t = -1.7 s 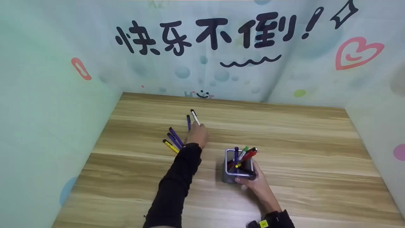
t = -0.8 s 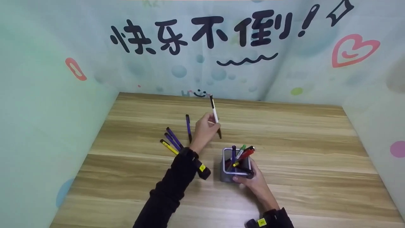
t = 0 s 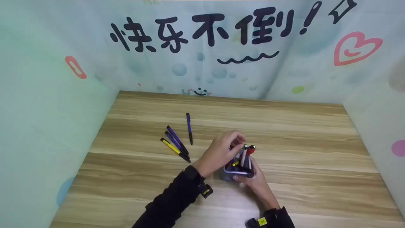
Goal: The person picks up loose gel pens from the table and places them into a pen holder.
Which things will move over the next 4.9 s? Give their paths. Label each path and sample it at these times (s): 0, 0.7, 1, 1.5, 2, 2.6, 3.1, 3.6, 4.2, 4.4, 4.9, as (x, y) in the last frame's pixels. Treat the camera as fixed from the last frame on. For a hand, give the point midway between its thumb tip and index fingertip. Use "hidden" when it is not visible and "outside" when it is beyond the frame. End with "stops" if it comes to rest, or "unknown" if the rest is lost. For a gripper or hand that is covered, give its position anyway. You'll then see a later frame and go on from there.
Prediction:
purple gel pen: (190, 129) (190, 129) (190, 129) (189, 127) (196, 130) (207, 124) (229, 135) (239, 146) (233, 146) (233, 150) (235, 152)
left hand: (244, 138) (230, 135) (207, 130) (195, 131) (194, 135) (207, 126) (233, 136) (241, 142) (237, 141) (236, 137) (219, 131)

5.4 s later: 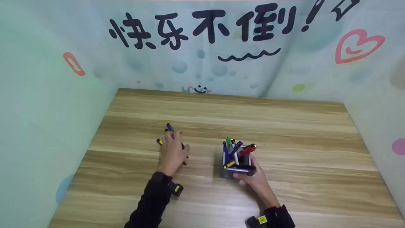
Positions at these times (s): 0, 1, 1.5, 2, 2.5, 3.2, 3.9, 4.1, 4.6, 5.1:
yellow gel pen: (161, 143) (172, 158) (192, 139) (223, 148) hidden hidden (239, 165) stops
purple gel pen: (173, 131) (173, 131) (173, 131) (173, 131) (173, 131) (173, 131) (173, 131) (173, 131) (173, 131) (179, 138)
left hand: (184, 134) (167, 137) (185, 121) (215, 134) (246, 148) (248, 151) (231, 137) (206, 125) (180, 130) (183, 137)

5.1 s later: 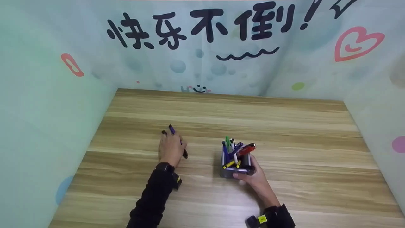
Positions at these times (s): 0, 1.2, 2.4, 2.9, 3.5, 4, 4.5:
purple gel pen: (177, 138) (243, 124) (247, 131) (246, 138) (245, 144) stops
purple gel pen: (167, 137) (167, 137) (167, 137) (167, 137) (167, 137) (167, 137) (158, 146)
left hand: (183, 137) (245, 121) (248, 126) (248, 126) (242, 133) (213, 128) (167, 141)

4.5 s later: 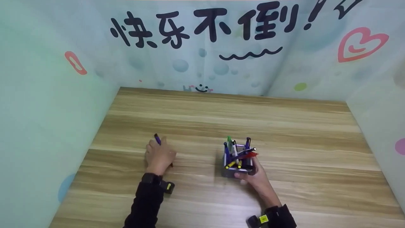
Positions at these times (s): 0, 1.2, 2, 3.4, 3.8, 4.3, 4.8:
purple gel pen: (161, 144) (213, 143) (237, 157) hidden hidden hidden hidden
square mesh pen holder: (238, 163) (238, 163) (238, 163) (239, 162) (238, 159) (232, 140) (231, 123)
left hand: (169, 140) (215, 143) (240, 153) (221, 160) (225, 158) (219, 144) (216, 128)
right hand: (239, 158) (239, 158) (239, 158) (239, 158) (243, 157) (238, 146) (236, 128)

